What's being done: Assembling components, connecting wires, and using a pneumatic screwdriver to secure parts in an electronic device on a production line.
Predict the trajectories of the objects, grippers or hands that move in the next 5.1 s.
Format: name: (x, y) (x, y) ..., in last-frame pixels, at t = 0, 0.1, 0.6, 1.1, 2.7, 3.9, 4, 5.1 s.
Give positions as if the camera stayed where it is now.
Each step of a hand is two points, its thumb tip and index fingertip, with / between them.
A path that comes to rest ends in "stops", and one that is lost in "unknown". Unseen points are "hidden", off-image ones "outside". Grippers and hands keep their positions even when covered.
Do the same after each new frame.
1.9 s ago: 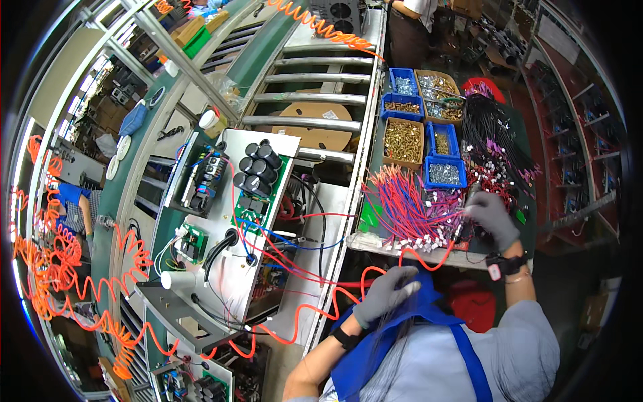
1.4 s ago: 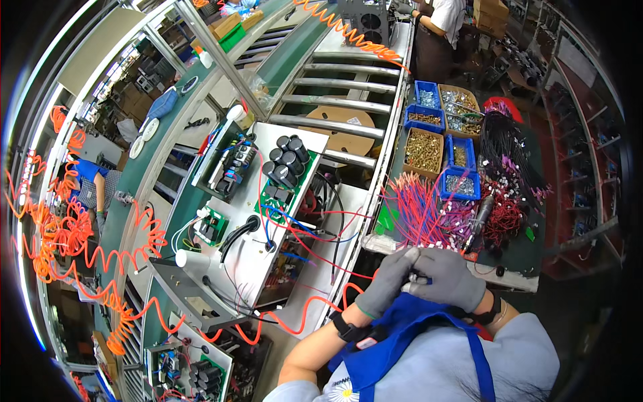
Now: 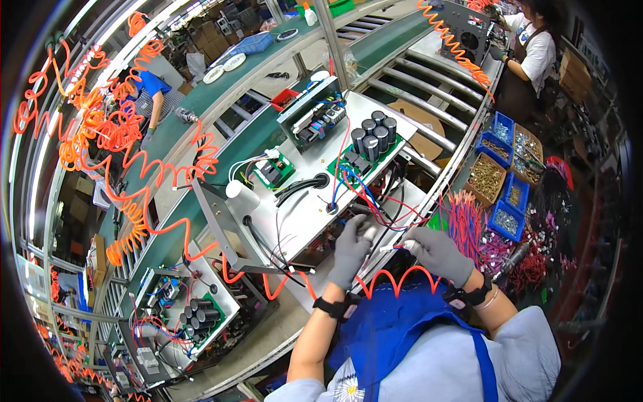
bunch of red and blue wires: (372, 209) (377, 213) (387, 213) (345, 247) (356, 251) (344, 251) (344, 251) (353, 238)
thin red and blue lead with white connector: (390, 248) (389, 254) (391, 265) hidden hidden (409, 257) (409, 259) (406, 254)
left hand: (372, 226)/(370, 219) (383, 230)/(385, 227) (394, 228)/(397, 233) (418, 270)/(419, 247) (396, 259)/(404, 262) (405, 266)/(410, 266) (405, 267)/(411, 267) (405, 265)/(407, 262)
right hand: (407, 247)/(406, 245) (406, 252)/(405, 249) (398, 267)/(400, 262) (424, 286)/(428, 280) (417, 263)/(409, 254) (423, 249)/(423, 241) (422, 249)/(421, 242) (412, 249)/(403, 250)

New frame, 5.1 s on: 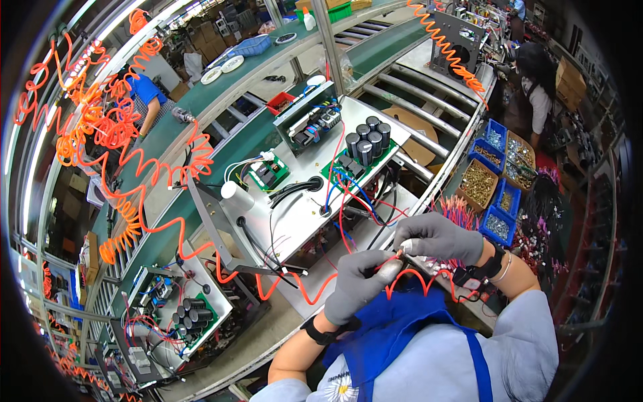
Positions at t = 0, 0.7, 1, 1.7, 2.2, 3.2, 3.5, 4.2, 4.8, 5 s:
bunch of red and blue wires: (346, 239) (336, 240) (345, 236) (331, 253) (343, 237) (350, 224) (354, 225) (343, 235) stops
thin red and blue lead with white connector: (398, 255) (391, 249) (388, 250) (327, 284) (339, 290) (364, 301) (361, 301) (357, 287) (363, 287) (369, 298)
left hand: (397, 266)/(398, 263) (392, 257)/(387, 251) (388, 260)/(389, 261) (395, 262)/(389, 258) (390, 260)/(387, 257) (371, 243)/(379, 259) (372, 244)/(381, 262) (358, 253)/(360, 258) (351, 255)/(354, 249) (359, 260)/(360, 253)
right hand: (404, 251)/(395, 252) (400, 249)/(397, 256) (404, 257)/(393, 238) (401, 244)/(399, 254) (397, 253)/(393, 242) (397, 230)/(391, 227) (381, 247)/(378, 238) (379, 270)/(373, 262) (401, 270)/(400, 259) (401, 256)/(400, 241)

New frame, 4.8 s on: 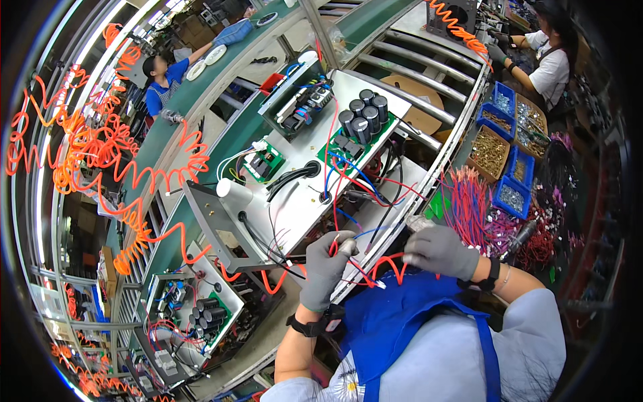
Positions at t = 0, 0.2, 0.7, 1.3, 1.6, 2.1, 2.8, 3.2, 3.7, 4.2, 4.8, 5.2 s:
bunch of red and blue wires: (336, 223) (339, 226) (338, 221) (352, 212) (382, 193) (342, 222) (353, 239) (347, 243) (351, 240) (352, 234) (345, 241) (345, 234)
thin red and blue lead with white connector: (370, 277) (376, 289) (376, 274) (359, 267) (371, 277) (388, 291) hidden hidden hidden hidden hidden hidden
left hand: (355, 245)/(358, 237) (363, 249)/(365, 241) (365, 247)/(367, 239) (363, 224)/(374, 219) (432, 227)/(438, 210) (392, 256)/(388, 251) (411, 252)/(407, 262) (404, 260)/(396, 270) (401, 275)/(398, 277) (394, 275)/(396, 270) (393, 266)/(393, 257) (394, 266)/(396, 260)
right hand: (409, 257)/(408, 245) (408, 243)/(407, 226) (394, 245)/(385, 231) (384, 191)/(389, 189) (434, 241)/(440, 237) (438, 265)/(441, 262) (415, 278)/(417, 268) (427, 260)/(425, 255) (419, 261)/(411, 255) (405, 258)/(398, 256) (406, 266)/(400, 258) (404, 261)/(392, 252)

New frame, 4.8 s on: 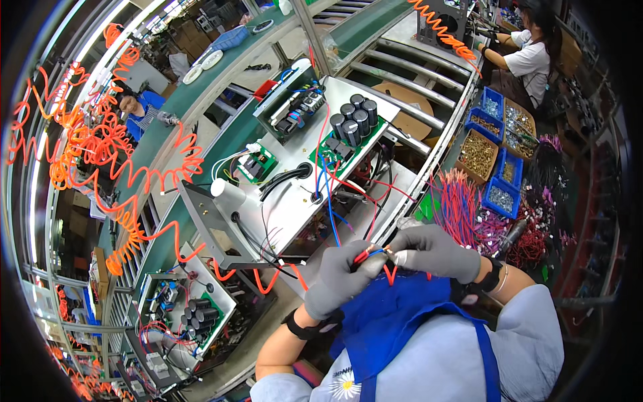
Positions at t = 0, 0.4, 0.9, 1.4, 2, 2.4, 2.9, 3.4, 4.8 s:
bunch of red and blue wires: (337, 236) (336, 229) (339, 226) (322, 239) (337, 231) (337, 223) (332, 226) (321, 216) (334, 235)
left hand: (384, 260)/(383, 252) (384, 260)/(386, 255) (384, 255)/(381, 252) (386, 258)/(383, 246) (388, 260)/(384, 266) (380, 251)/(384, 261) (375, 251)/(376, 256) (324, 223)/(332, 238) (397, 249)/(393, 246)
right hand: (397, 260)/(390, 252) (394, 254)/(382, 245) (395, 246)/(389, 231) (403, 239)/(392, 253) (394, 240)/(388, 235) (391, 240)/(379, 227) (389, 237)/(384, 245) (377, 251)/(369, 242) (437, 243)/(439, 236)

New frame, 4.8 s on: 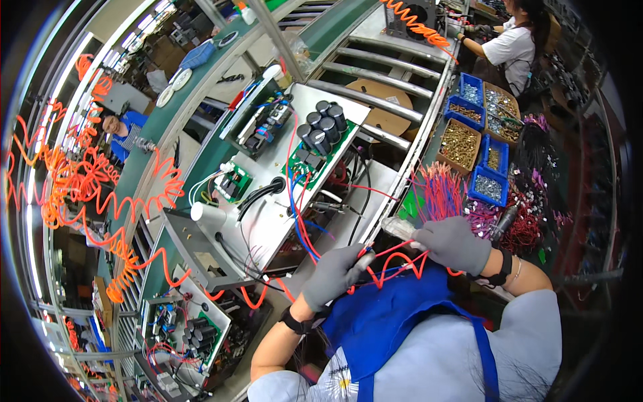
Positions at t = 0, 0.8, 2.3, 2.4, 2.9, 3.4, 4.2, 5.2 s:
bunch of red and blue wires: (311, 249) (315, 253) (312, 248) (312, 247) (314, 237) (307, 246) (295, 254) (297, 252)
left hand: (375, 257)/(373, 254) (368, 246)/(371, 255) (377, 267)/(377, 264) (378, 269)/(376, 265) (373, 261)/(373, 257) (372, 257)/(370, 252) (360, 267)/(355, 254) (361, 248)/(357, 243)
right hand: (418, 247)/(419, 240) (393, 258)/(399, 249) (391, 246)/(383, 242) (390, 246)/(382, 243) (384, 255)/(380, 254) (383, 254)/(377, 237) (380, 242)/(377, 244) (364, 230)/(368, 239)

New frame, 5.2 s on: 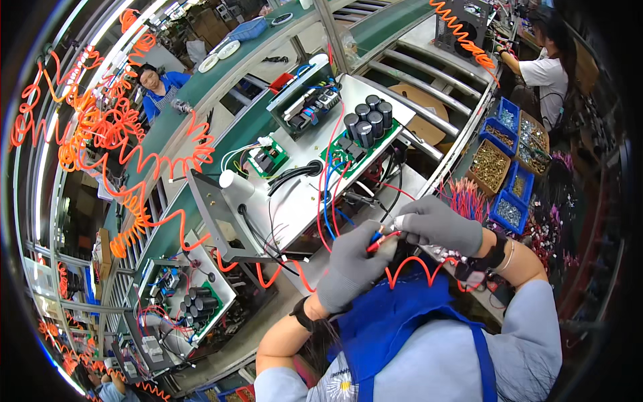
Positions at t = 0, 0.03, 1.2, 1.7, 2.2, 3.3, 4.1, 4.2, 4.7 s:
bunch of red and blue wires: (328, 235) (328, 235) (331, 212) (360, 183) hidden (406, 211) (405, 202) (407, 203) (392, 216)
white circuit breaker: hidden hidden hidden hidden outside (375, 96) (368, 100) stops
left hand: (392, 242)/(388, 237) (392, 242)/(388, 237) (325, 224)/(339, 213) (264, 368)/(247, 379) outside (377, 118)/(352, 77) (326, 291)/(330, 286) (321, 290)/(324, 286) (365, 235)/(352, 218)
right hand: (397, 225)/(398, 235) (398, 223)/(399, 235) (355, 268)/(346, 257) (361, 150)/(357, 161) (341, 146)/(336, 135) (407, 227)/(390, 230) (409, 206)/(394, 217) (410, 205)/(395, 217) (391, 230)/(390, 228)

